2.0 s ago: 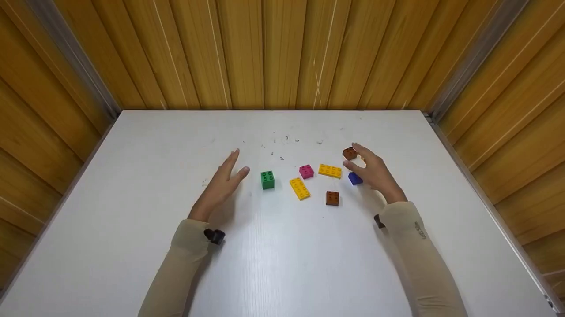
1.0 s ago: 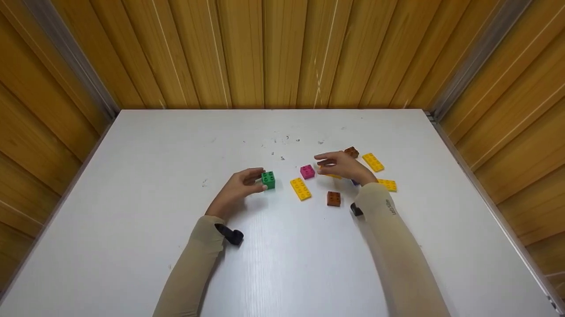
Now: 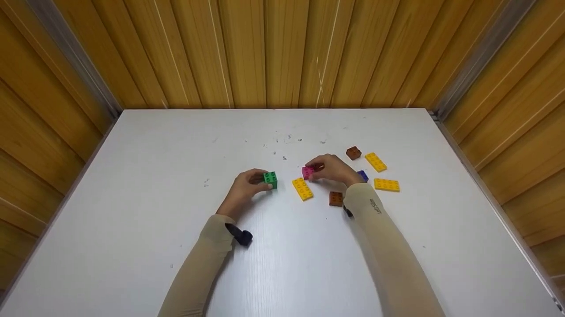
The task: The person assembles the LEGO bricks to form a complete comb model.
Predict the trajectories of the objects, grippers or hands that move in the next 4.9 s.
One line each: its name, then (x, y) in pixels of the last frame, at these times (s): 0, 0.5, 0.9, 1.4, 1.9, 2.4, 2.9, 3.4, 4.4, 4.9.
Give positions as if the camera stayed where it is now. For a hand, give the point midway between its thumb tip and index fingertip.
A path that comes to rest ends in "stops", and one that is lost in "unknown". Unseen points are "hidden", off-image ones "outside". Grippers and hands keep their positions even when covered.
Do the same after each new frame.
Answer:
green square brick: (271, 180) (270, 180) (271, 182) (274, 186) (275, 190) (278, 196) (278, 200) (277, 204) stops
pink square brick: (308, 173) (309, 172) (310, 173) (309, 174) (306, 178) (300, 185) (289, 190) (282, 193) (278, 196) (278, 196)
left hand: (275, 183) (275, 184) (276, 186) (278, 190) (279, 194) (282, 199) (282, 203) stops
right hand: (312, 175) (312, 176) (313, 176) (313, 176) (310, 180) (303, 188) (292, 195) (286, 198) stops

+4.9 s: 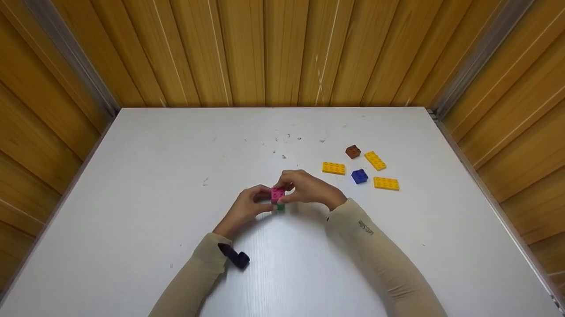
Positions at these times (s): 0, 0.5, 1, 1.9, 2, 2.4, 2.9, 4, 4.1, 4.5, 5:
right hand: (282, 201) (283, 200) (283, 200) (284, 201) (284, 200) (287, 197) (306, 181) (332, 169) stops

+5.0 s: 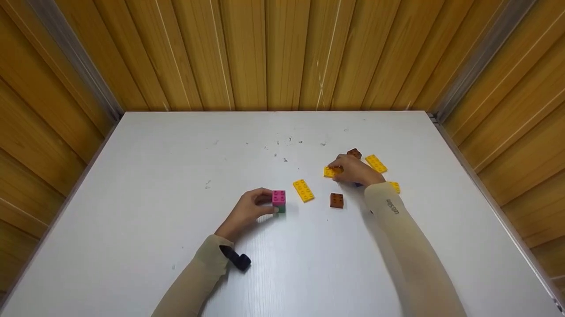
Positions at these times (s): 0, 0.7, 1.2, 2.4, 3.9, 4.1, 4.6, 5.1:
flat yellow rectangular brick: (334, 173) (333, 175) (330, 177) (317, 179) (295, 186) (292, 187) (287, 190) (284, 193)
right hand: (335, 176) (334, 179) (332, 180) (319, 184) (295, 191) (293, 193) (288, 196) (286, 199)

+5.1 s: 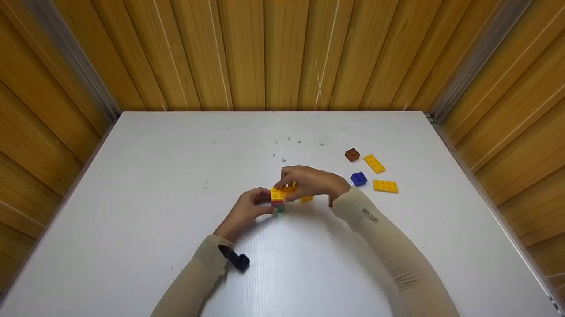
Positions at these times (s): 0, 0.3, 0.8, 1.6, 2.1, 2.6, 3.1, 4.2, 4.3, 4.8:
right hand: (284, 198) (284, 198) (284, 198) (285, 199) (285, 199) (286, 199) (293, 195) (327, 191) (329, 193) (337, 203)

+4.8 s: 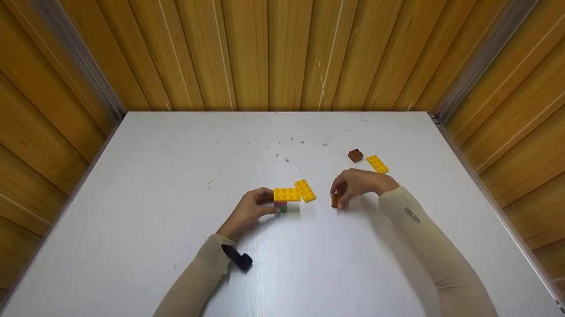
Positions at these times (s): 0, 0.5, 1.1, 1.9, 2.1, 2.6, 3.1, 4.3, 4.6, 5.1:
brown square brick: (336, 201) (334, 198) (329, 194) (324, 189) (322, 188) (315, 183) (309, 178) (290, 181) (287, 184) (283, 188)
right hand: (339, 204) (337, 204) (333, 200) (326, 195) (324, 193) (316, 188) (310, 182) (292, 187) (288, 190) (285, 193)

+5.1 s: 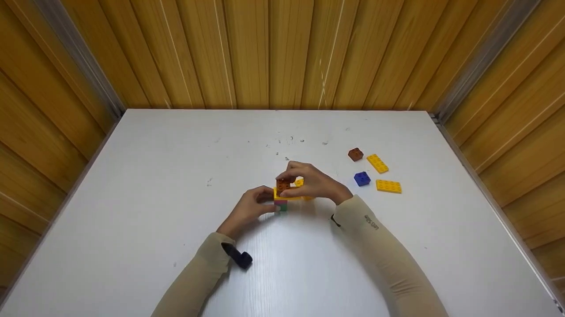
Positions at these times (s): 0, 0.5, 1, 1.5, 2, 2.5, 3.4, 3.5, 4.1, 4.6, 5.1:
right hand: (285, 192) (284, 193) (283, 193) (282, 193) (282, 195) (282, 196) (283, 195) (283, 195) (292, 191) (303, 185) (309, 185)

